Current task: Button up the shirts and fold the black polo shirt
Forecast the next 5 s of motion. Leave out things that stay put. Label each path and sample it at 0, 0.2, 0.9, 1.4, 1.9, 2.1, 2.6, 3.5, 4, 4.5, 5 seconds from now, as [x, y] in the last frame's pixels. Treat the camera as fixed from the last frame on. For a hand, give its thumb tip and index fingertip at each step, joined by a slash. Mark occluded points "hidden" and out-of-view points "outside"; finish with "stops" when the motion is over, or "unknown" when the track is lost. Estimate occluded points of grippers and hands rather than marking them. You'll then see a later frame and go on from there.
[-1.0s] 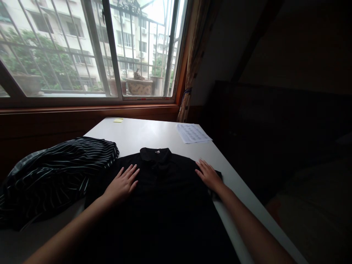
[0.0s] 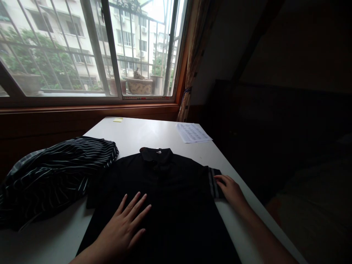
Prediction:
black polo shirt: [158, 202] [163, 202] [174, 203] [169, 203] [166, 202] [165, 200] stops
left hand: [143, 229]/[152, 208] [157, 242]/[166, 216] [116, 172]/[119, 162] [108, 171]/[115, 165] [154, 173]/[153, 163] [148, 169]/[149, 159] [143, 168]/[145, 159] [158, 175]/[161, 175] [161, 177]/[164, 175] [162, 179]/[168, 176] [164, 179]/[171, 177]
right hand: [219, 181]/[214, 178] [223, 179]/[218, 177] [237, 183]/[227, 177] [215, 175]/[208, 169] [174, 169]/[176, 162] [173, 168]/[175, 160] [178, 168]/[180, 159] [170, 178]/[164, 175] [171, 177]/[171, 177] [172, 173]/[169, 168] [173, 173]/[175, 174]

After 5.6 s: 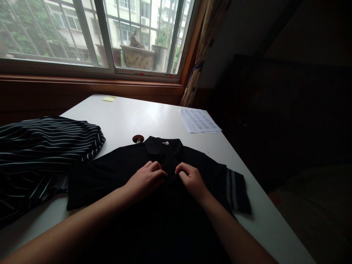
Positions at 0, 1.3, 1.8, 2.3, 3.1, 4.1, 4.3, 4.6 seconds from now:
right hand: [182, 173]/[176, 175] [176, 179]/[174, 179] [172, 176]/[173, 176] [171, 176]/[174, 172] [171, 176]/[177, 171] [170, 177]/[173, 171] [171, 174]/[171, 172] [169, 177]/[169, 172]

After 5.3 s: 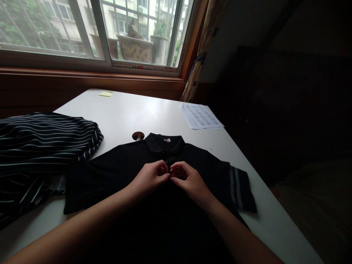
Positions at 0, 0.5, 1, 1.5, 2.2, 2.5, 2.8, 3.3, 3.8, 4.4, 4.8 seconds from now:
left hand: [170, 176]/[169, 175] [168, 175]/[168, 175] [169, 173]/[167, 173] [168, 174]/[167, 173] [168, 174]/[170, 170] [170, 174]/[170, 167] [168, 174]/[170, 167] [167, 173]/[170, 166] [168, 173]/[168, 167] [169, 177]/[172, 168] [167, 176]/[172, 169]
right hand: [172, 178]/[171, 170] [174, 177]/[174, 174] [173, 179]/[172, 173] [175, 176]/[174, 175] [173, 176]/[172, 174] [173, 177]/[171, 174] [173, 177]/[170, 174] [173, 177]/[170, 173] [174, 177]/[172, 175] [173, 178]/[173, 177] [173, 178]/[173, 178]

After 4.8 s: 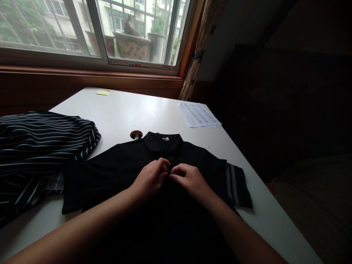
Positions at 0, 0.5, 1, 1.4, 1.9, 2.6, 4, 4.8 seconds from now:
left hand: [165, 174]/[170, 167] [164, 173]/[169, 167] [165, 172]/[166, 166] [164, 173]/[166, 169] [164, 173]/[165, 171] [164, 173]/[164, 171] [164, 174]/[164, 172] [166, 177]/[168, 172]
right hand: [171, 176]/[171, 176] [172, 174]/[172, 177] [172, 174]/[172, 176] [171, 175]/[171, 176] [172, 174]/[172, 177] [172, 174]/[172, 176] [172, 174]/[172, 176] [178, 169]/[176, 168]

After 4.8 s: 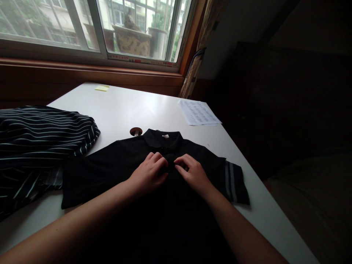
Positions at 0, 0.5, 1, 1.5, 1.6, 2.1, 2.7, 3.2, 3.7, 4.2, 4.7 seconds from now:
left hand: [166, 173]/[167, 169] [170, 183]/[175, 164] [170, 198]/[182, 179] [152, 237]/[168, 207] [146, 248]/[165, 217] outside [149, 216]/[158, 192] [157, 157]/[156, 147] [154, 156]/[155, 147] [154, 158]/[160, 151] [153, 159]/[161, 154]
right hand: [178, 166]/[175, 165] [183, 163]/[180, 154] [189, 167]/[186, 152] unknown

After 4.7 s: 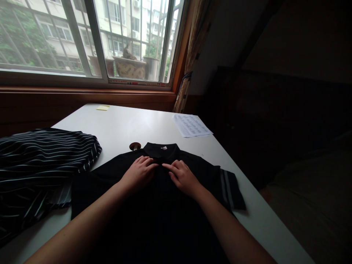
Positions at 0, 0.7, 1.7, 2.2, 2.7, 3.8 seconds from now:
left hand: [153, 171]/[160, 166] [153, 171]/[160, 166] [153, 171]/[160, 166] [157, 174]/[165, 169] [161, 171]/[165, 169] [163, 169]/[163, 166]
right hand: [171, 173]/[164, 166] [171, 171]/[172, 173] [172, 172]/[172, 165] stops

